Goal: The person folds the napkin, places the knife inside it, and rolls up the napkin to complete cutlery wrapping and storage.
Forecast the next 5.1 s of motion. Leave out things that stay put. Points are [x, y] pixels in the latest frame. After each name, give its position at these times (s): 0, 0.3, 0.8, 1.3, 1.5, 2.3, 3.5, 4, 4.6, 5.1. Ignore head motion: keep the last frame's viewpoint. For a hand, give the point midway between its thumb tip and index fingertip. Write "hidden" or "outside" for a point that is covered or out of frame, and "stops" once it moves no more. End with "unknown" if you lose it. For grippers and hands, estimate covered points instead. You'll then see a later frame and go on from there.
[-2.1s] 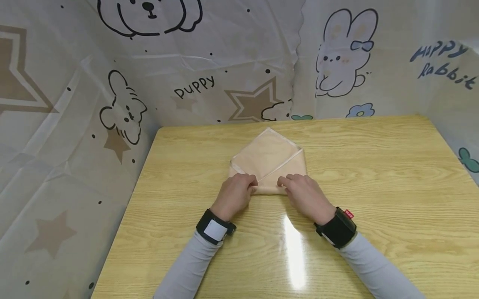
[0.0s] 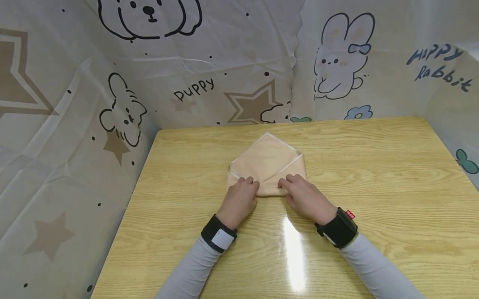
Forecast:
peach cloth napkin: [267, 168] [267, 168] [267, 170] [266, 171] [267, 171] [266, 172] [265, 176] [266, 178] stops

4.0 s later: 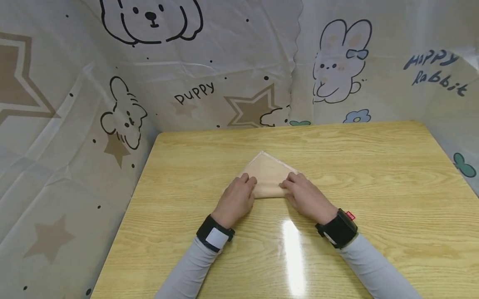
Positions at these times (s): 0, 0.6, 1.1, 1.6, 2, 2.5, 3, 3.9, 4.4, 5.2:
peach cloth napkin: [266, 180] [266, 182] [266, 184] [266, 185] [266, 186] [265, 187] [265, 188] [266, 188] stops

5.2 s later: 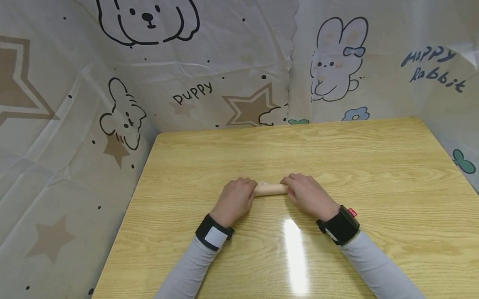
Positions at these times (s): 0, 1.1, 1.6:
peach cloth napkin: [267, 189] [278, 162] [278, 160]
left hand: [250, 189] [263, 160] [231, 156]
right hand: [278, 186] [286, 161] [315, 148]

